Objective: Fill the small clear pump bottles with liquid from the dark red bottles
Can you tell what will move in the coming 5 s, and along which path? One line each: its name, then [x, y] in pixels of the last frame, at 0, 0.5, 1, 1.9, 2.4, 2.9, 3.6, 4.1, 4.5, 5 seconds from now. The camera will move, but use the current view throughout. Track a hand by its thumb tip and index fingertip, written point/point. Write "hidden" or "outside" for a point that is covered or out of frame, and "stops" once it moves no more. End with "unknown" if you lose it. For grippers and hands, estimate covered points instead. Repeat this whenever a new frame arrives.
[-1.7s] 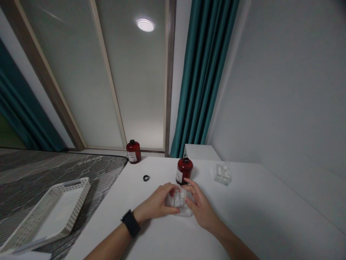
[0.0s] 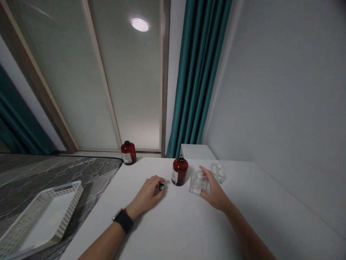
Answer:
dark red labeled bottle: [180, 172] [180, 172] [180, 172] [180, 172] [180, 171] [173, 184] [168, 201] [174, 199] stops
small black bottle cap: [161, 187] [168, 193] [172, 190] [190, 184] [196, 183] [194, 181] [184, 187] [176, 188] [172, 187] [172, 186]
left hand: [161, 190]/[165, 184] [168, 196]/[171, 189] [174, 194]/[174, 188] [167, 181]/[167, 172] [185, 172]/[180, 155] [179, 186]/[176, 168] [173, 209]/[170, 181] [178, 209]/[174, 182] [170, 202]/[171, 192] [170, 203]/[171, 189]
right hand: [202, 191]/[198, 168] [204, 188]/[203, 165] [190, 190]/[186, 181] [190, 185]/[191, 182] [194, 184]/[194, 180] [192, 185]/[192, 180] [187, 187]/[186, 186] [181, 189]/[178, 187] [176, 189]/[172, 186] [179, 191]/[176, 187]

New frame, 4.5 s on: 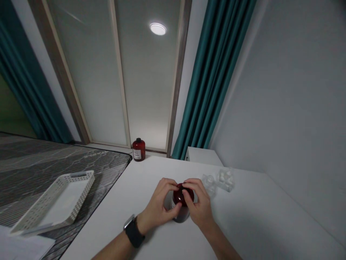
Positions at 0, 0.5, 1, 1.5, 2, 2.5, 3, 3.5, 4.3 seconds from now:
left hand: [178, 202]/[179, 192] [178, 203]/[181, 190] [178, 203]/[184, 187] stops
right hand: [185, 190]/[181, 187] [187, 192]/[185, 188] [187, 194]/[186, 189] [185, 193]/[186, 188] [186, 193]/[188, 188] [186, 194]/[187, 184] [186, 195]/[187, 184] [186, 195]/[187, 184] [186, 195]/[184, 185]

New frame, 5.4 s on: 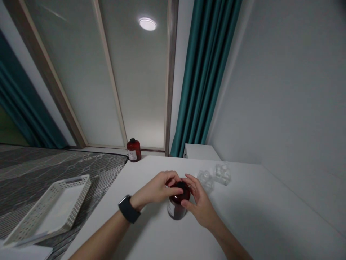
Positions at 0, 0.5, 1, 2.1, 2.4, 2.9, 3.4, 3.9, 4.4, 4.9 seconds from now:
dark red labeled bottle: [178, 201] [178, 202] [179, 201] [176, 204] [176, 204] [174, 201] [171, 184] [171, 163] [163, 158] [150, 156]
small black bottle cap: [179, 186] [179, 185] [181, 185] [179, 188] [179, 188] [176, 187] [172, 171] [172, 151] [164, 146] [151, 145]
left hand: [182, 191]/[176, 190] [183, 190]/[177, 189] [182, 190]/[178, 188] [180, 192]/[174, 191] [179, 190]/[175, 190] [169, 194]/[171, 186] [162, 184]/[164, 178] [164, 188]/[168, 183] [154, 179]/[157, 178] [138, 168]/[136, 163]
right hand: [181, 201]/[185, 176] [180, 201]/[184, 177] [183, 203]/[185, 175] [178, 205]/[181, 180] [178, 204]/[181, 179] [178, 198]/[178, 182] [174, 181]/[174, 168] [172, 158]/[173, 151] [164, 153]/[166, 147] [152, 152]/[154, 145]

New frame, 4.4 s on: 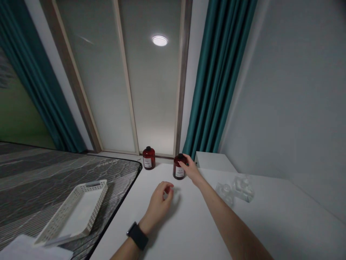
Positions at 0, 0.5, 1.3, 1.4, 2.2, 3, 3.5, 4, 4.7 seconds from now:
dark red labeled bottle: [180, 167] [167, 164] [166, 164] [166, 164] [159, 162] [151, 160] stops
dark red labeled bottle: [149, 158] [149, 158] [149, 161] [149, 163] [152, 197] [153, 199] [153, 198] [166, 196] [187, 201]
small black bottle cap: [181, 155] [168, 153] [167, 153] [167, 153] [159, 152] [151, 150] stops
small black bottle cap: [148, 148] [148, 148] [148, 151] [149, 154] [151, 187] [152, 188] [152, 188] [166, 184] [189, 190]
left hand: [172, 189]/[174, 188] [155, 176]/[153, 170] [153, 160]/[147, 151] [153, 163]/[148, 153] [154, 204]/[146, 182] [155, 207]/[147, 184] [155, 205]/[148, 183] [168, 203]/[163, 181] [192, 209]/[183, 183]
right hand: [180, 162]/[181, 155] [168, 160]/[169, 153] [166, 160]/[168, 152] [166, 160]/[168, 152] [160, 170]/[166, 154] [154, 171]/[158, 157] [158, 170]/[159, 159] [178, 184]/[171, 180] [212, 196]/[204, 188]

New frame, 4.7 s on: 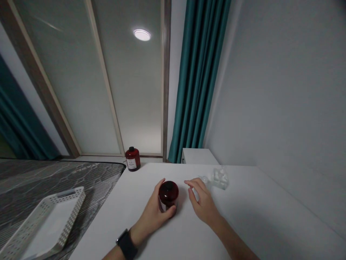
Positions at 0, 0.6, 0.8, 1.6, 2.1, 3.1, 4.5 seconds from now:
clear square pump bottle: [204, 182] [197, 184] [193, 183] [181, 177] stops
small black bottle cap: [169, 186] [169, 187] [170, 187] [182, 197] [180, 195] [182, 195] [187, 195]
left hand: [172, 204]/[165, 180] [171, 206]/[165, 181] [172, 206]/[166, 181] [171, 208]/[174, 185] [171, 209]/[172, 185] [175, 210]/[173, 186] [177, 210]/[172, 184]
right hand: [191, 189]/[183, 183] [199, 182]/[199, 171] [195, 183]/[195, 172] [178, 199]/[177, 195] [181, 203]/[172, 201] [185, 205]/[175, 197] [188, 198]/[183, 193]

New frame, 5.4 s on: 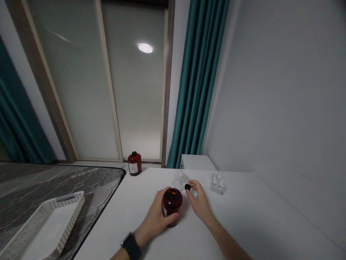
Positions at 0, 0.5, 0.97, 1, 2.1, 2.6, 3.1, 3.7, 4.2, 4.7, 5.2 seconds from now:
clear square pump bottle: [218, 184] [218, 184] [218, 184] [218, 184] [218, 184] [219, 181] [217, 181] [194, 192] [177, 210] [177, 210] [175, 217]
dark red labeled bottle: [172, 206] [172, 207] [172, 206] [172, 207] [170, 201] [170, 199] [170, 198] [165, 190] [161, 185] stops
small black bottle cap: [188, 187] [183, 171] [183, 169] [184, 169] [192, 189] stops
left hand: [174, 214]/[171, 188] [174, 215]/[172, 189] [174, 215]/[172, 190] [174, 215]/[172, 190] [173, 206]/[170, 187] [173, 206]/[169, 186] [172, 205]/[168, 188] [167, 198]/[162, 183] [163, 193]/[156, 179] [170, 210]/[173, 199] [177, 214]/[179, 211]
right hand: [188, 189]/[188, 182] [184, 173]/[184, 167] [182, 172]/[183, 165] [184, 173]/[184, 166] [199, 189]/[195, 182] [217, 178]/[225, 175] [212, 181]/[220, 174] [189, 200]/[197, 180] [174, 225]/[177, 192] [183, 223]/[177, 197] [180, 237]/[177, 212]

